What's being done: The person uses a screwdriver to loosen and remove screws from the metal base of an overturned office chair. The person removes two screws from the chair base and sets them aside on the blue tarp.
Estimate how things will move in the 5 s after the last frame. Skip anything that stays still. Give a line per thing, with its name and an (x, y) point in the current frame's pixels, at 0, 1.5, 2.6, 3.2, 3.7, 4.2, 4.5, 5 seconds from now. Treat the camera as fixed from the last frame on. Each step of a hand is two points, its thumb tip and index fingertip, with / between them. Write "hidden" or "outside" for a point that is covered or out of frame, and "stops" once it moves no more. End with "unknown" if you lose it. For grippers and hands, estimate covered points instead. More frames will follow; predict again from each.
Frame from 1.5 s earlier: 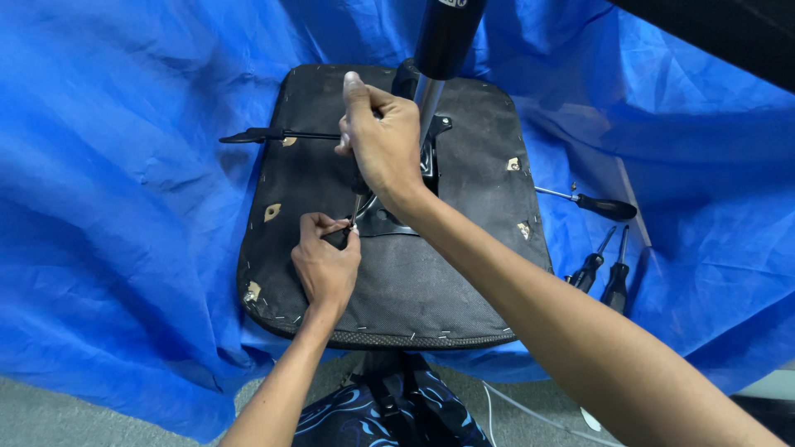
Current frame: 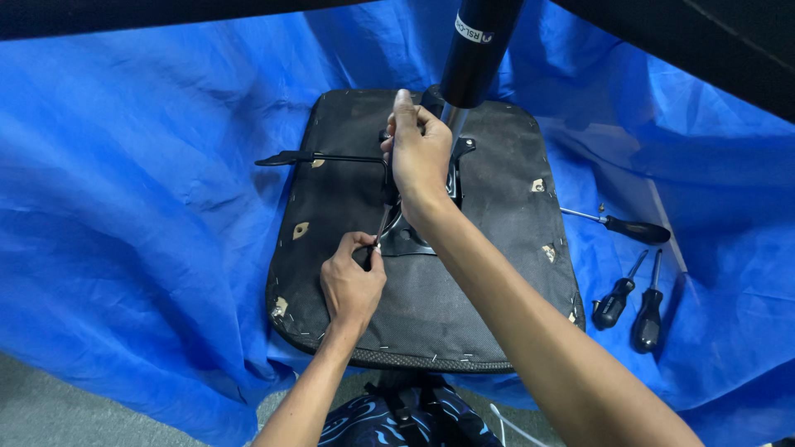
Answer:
black-handled screwdriver: (389, 187) (392, 191) (372, 195) (385, 196) (380, 194) (375, 199) (379, 195) (375, 209)
right hand: (397, 93)/(387, 130) (394, 99)/(386, 139) (340, 118)/(346, 158) (383, 107)/(375, 151) (357, 114)/(367, 156) (341, 136)/(353, 174) (365, 118)/(361, 156) (362, 105)/(357, 155)

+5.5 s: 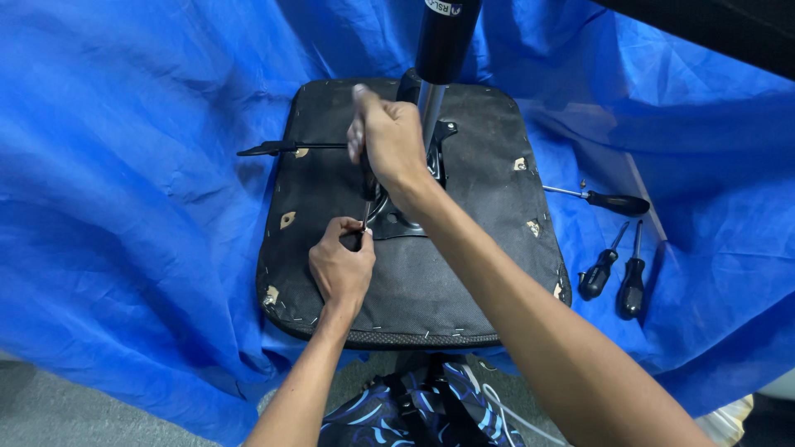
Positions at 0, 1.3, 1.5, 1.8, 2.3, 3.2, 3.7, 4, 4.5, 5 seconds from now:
black-handled screwdriver: (369, 179) (366, 183) (352, 184) (364, 188) (356, 182) (360, 178) (363, 179) (366, 179) (367, 183) (374, 174)
right hand: (352, 78)/(357, 134) (353, 76)/(350, 129) (304, 124)/(327, 167) (349, 76)/(343, 125) (314, 112)/(325, 149) (324, 80)/(330, 129) (322, 96)/(345, 139) (349, 73)/(348, 124) (346, 85)/(342, 124) (358, 71)/(356, 117)

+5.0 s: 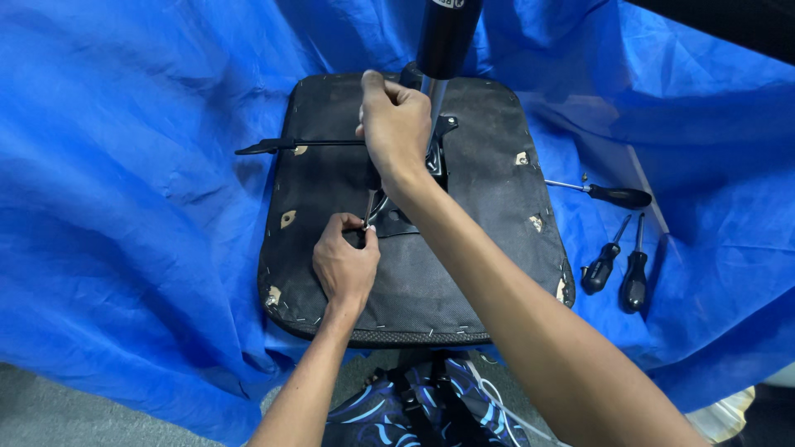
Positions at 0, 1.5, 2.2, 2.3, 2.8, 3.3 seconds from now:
right hand: (357, 71)/(355, 116) (372, 67)/(363, 108) (363, 88)/(372, 130) (342, 116)/(368, 146) (334, 114)/(361, 145) (331, 105)/(360, 140)

